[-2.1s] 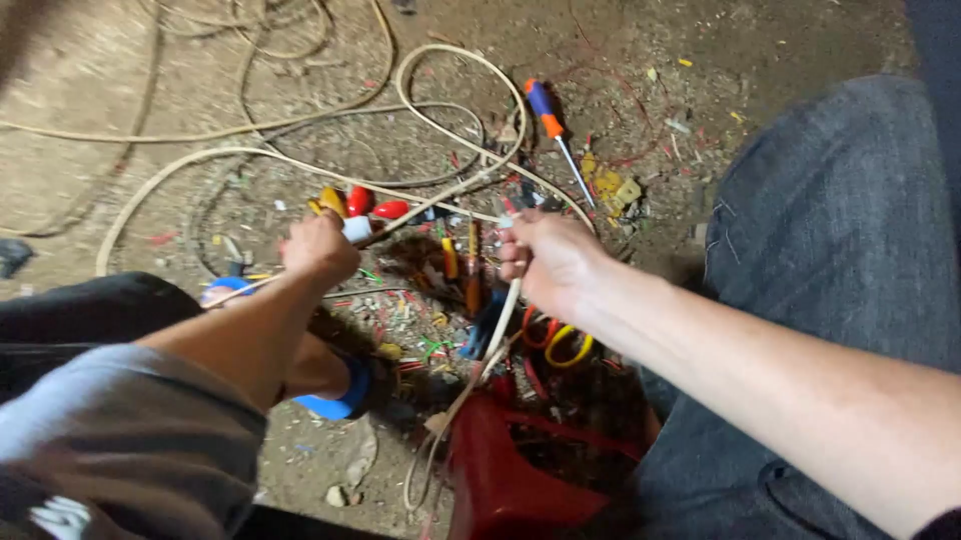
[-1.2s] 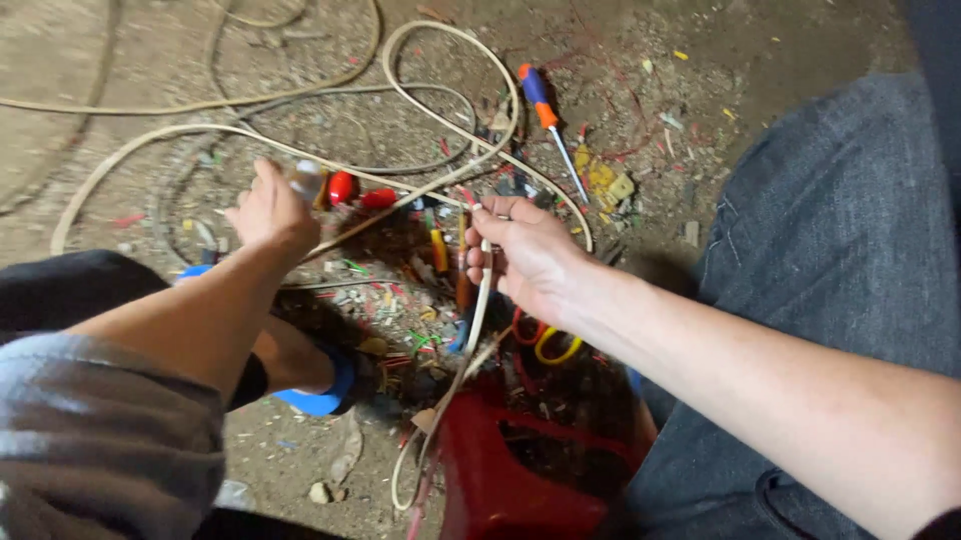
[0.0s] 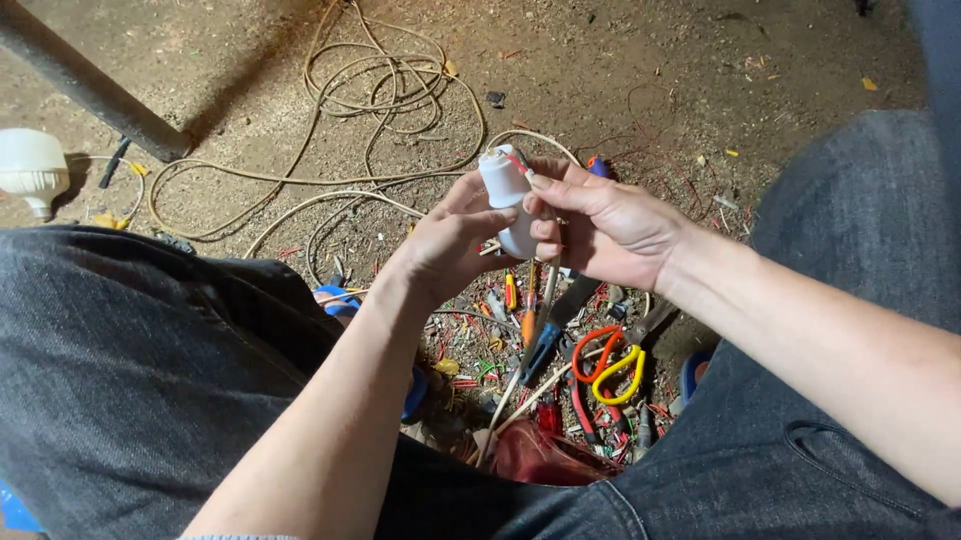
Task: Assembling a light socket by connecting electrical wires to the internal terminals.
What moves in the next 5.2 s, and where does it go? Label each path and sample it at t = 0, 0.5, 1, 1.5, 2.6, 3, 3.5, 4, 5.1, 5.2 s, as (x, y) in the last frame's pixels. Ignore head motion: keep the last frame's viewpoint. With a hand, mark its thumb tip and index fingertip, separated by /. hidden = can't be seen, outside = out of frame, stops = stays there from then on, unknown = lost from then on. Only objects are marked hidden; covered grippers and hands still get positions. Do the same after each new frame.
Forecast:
white plastic light socket: (510, 198) (503, 199) (497, 206) (496, 212) (489, 203) (492, 210) (496, 215) (502, 227) (508, 214) (508, 214)
cream electrical cable with stripped wire ends: (553, 273) (548, 289) (558, 283) (564, 288) (557, 291) (563, 294) (564, 297) (569, 300) (546, 290) (546, 290)
left hand: (520, 214)/(506, 167) (517, 229)/(522, 171) (505, 235)/(509, 168) (508, 244)/(521, 183) (512, 232)/(510, 182) (496, 250)/(506, 192) (502, 253)/(510, 207) (518, 263)/(528, 218) (525, 238)/(527, 195) (527, 240)/(530, 194)
right hand: (538, 177)/(528, 164) (521, 199)/(510, 184) (524, 200)/(523, 193) (521, 215)/(519, 205) (516, 216)/(517, 215) (520, 222)/(523, 218) (523, 226)/(523, 225) (524, 235)/(527, 227) (532, 209)/(519, 216) (535, 209)/(521, 218)

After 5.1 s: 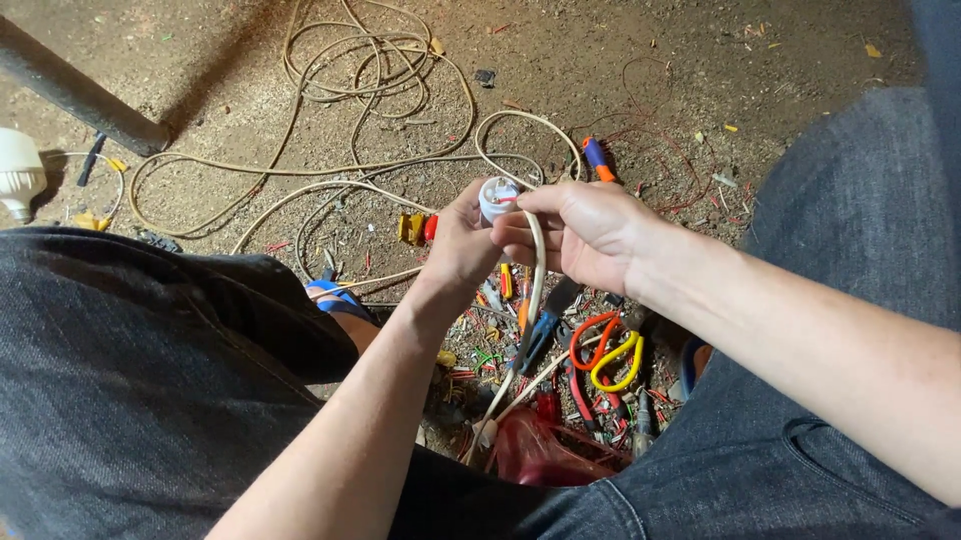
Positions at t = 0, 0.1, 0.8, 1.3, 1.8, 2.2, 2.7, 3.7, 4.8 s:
white plastic light socket: (499, 204) (498, 204) (495, 209) (493, 210) (486, 222) (490, 211) (495, 207) (495, 212) (495, 219)
cream electrical cable with stripped wire ends: (539, 282) (539, 282) (551, 287) (561, 285) (572, 283) (566, 283) (565, 282) (576, 281) (577, 282)
left hand: (517, 229)/(518, 183) (519, 231)/(521, 182) (522, 232)/(521, 188) (518, 247)/(515, 199) (500, 258)/(510, 209) (492, 255)/(513, 207) (493, 249)/(517, 195) (506, 255)/(523, 197) (512, 255)/(517, 204)
right hand: (522, 199)/(509, 205) (526, 199)/(512, 208) (521, 212)/(524, 209) (518, 216)/(526, 202) (518, 217)/(517, 204) (515, 222)/(518, 219) (513, 210)/(523, 220) (518, 215)/(529, 216) (527, 210)/(535, 215)

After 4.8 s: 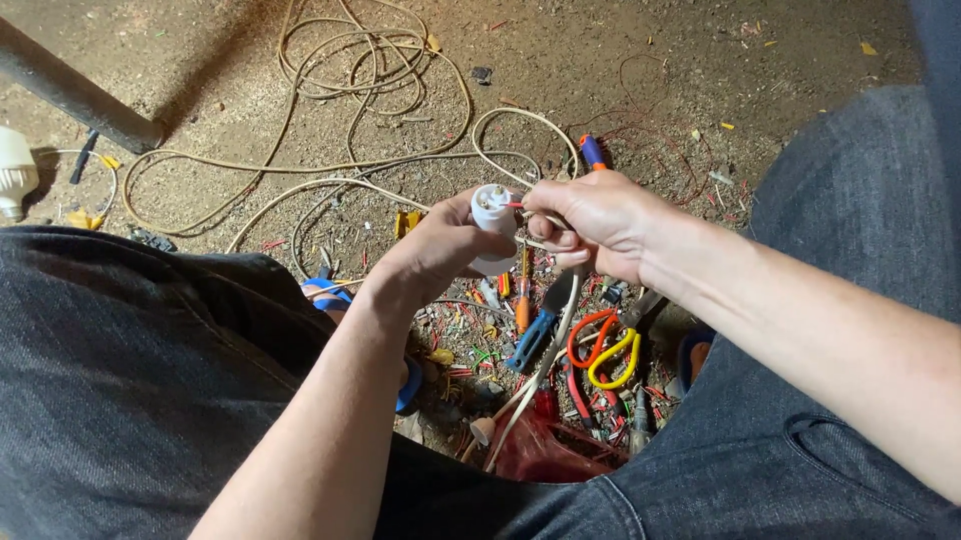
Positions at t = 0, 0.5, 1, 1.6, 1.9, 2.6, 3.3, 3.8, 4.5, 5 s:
white plastic light socket: (494, 219) (498, 220) (498, 215) (499, 213) (499, 215) (501, 229) (514, 224) (517, 209) (513, 203) (501, 197)
cream electrical cable with stripped wire ends: (577, 282) (575, 283) (575, 286) (574, 289) (582, 292) (596, 291) (595, 289) (581, 276) (577, 274) (570, 274)
left hand: (511, 255)/(516, 204) (517, 253)/(520, 205) (517, 255)/(520, 203) (512, 257)/(532, 206) (505, 259)/(527, 211) (504, 275)/(530, 225) (517, 269)/(539, 217) (535, 247)/(540, 202) (527, 230)/(519, 190) (517, 233)/(534, 172)
right hand: (526, 210)/(535, 215) (523, 208)/(535, 204) (527, 217)/(541, 210) (517, 216)/(526, 222) (517, 215)/(528, 223) (531, 232)/(538, 229) (538, 228)/(545, 221) (533, 201)/(532, 206) (532, 197)/(507, 195) (534, 196)/(534, 189)

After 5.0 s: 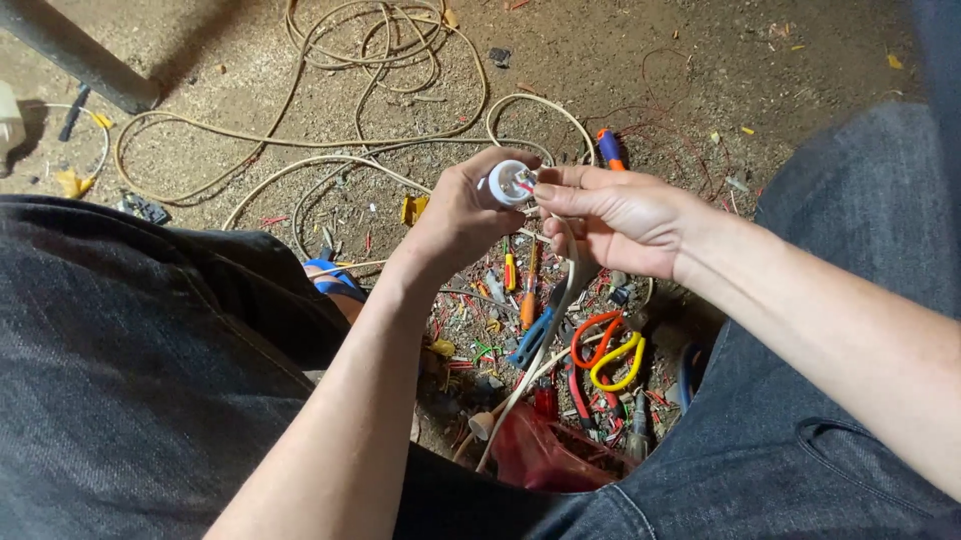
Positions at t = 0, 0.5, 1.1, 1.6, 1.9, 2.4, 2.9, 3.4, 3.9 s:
white plastic light socket: (508, 185) (504, 186) (510, 198) (521, 205) (526, 199) (534, 202) (533, 203) (536, 226) (541, 262)
cream electrical cable with stripped wire ends: (574, 267) (576, 265) (565, 266) (563, 270) (563, 271) (569, 277) (559, 276) (558, 276) (562, 301)
left hand: (521, 223)/(543, 161) (521, 224)/(521, 171) (532, 226)/(532, 187) (543, 234)/(540, 192) (530, 227)/(542, 177) (539, 234)/(564, 182) (533, 231)/(532, 161) (249, 126)/(266, 4) (241, 447)/(253, 455)
right hand: (542, 186)/(540, 178) (539, 169)/(545, 160) (533, 180)/(536, 187) (538, 189)/(528, 183) (534, 183)/(516, 174) (534, 188)/(513, 184) (542, 189)/(527, 186) (557, 200)/(531, 204) (554, 225)/(537, 229)

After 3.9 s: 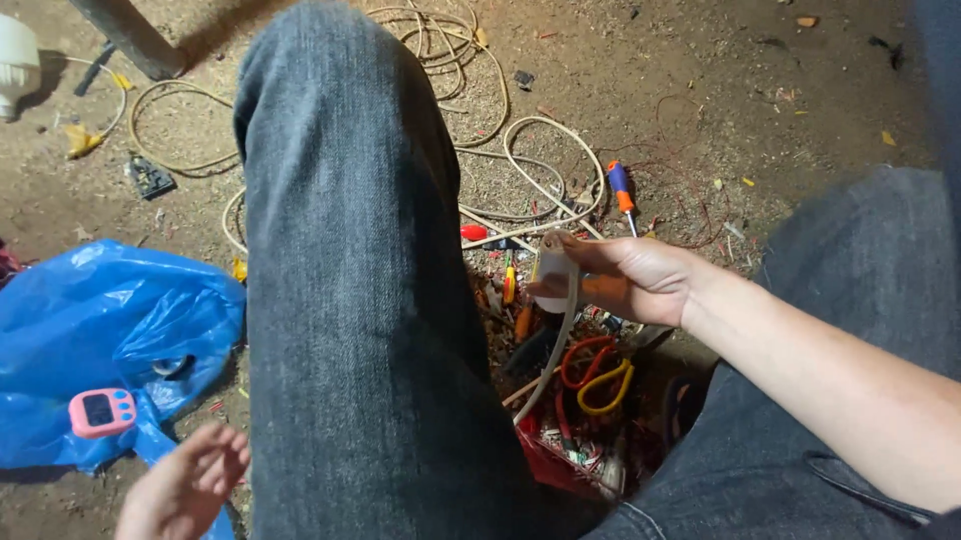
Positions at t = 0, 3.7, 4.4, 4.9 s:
white plastic light socket: (554, 278) (563, 254) (569, 235) (571, 223)
cream electrical cable with stripped wire ends: (569, 316) (572, 300) (571, 291) (571, 287)
left hand: (205, 431)/(216, 440) outside (506, 187)/(501, 174) (530, 175)/(525, 175)
right hand: (572, 245)/(554, 247) (574, 233)/(562, 239) (576, 224)/(568, 227) (580, 214)/(565, 214)

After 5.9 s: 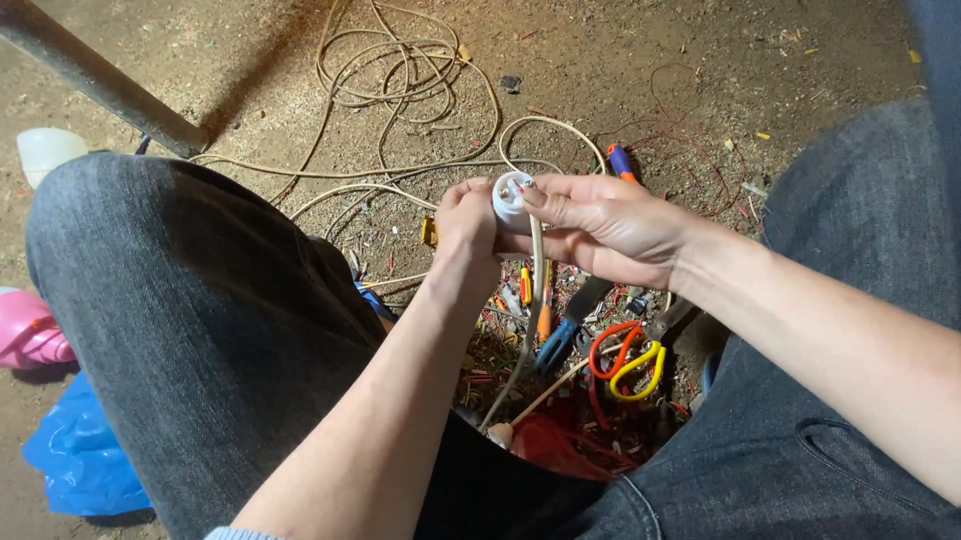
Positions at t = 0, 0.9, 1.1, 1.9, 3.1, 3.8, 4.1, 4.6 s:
white plastic light socket: (515, 207) (492, 200) (490, 201) (492, 214) (487, 212) (493, 224) (496, 231) (509, 238)
cream electrical cable with stripped wire ends: (538, 279) (546, 282) (546, 279) (530, 283) (530, 284) (524, 288) (520, 287) (529, 292)
left hand: (478, 186)/(484, 186) (453, 158)/(457, 158) (452, 162)/(455, 161) (460, 188)/(468, 184) (456, 182)/(461, 178) (468, 203)/(474, 200) (476, 209)/(479, 211) (494, 209)/(503, 210)
right hand: (525, 186)/(509, 186) (522, 195)/(535, 201) (526, 193)/(532, 209) (524, 209)/(518, 212) (518, 204)/(523, 201) (515, 214)/(510, 209) (512, 213)/(513, 216) (541, 189)/(537, 194)

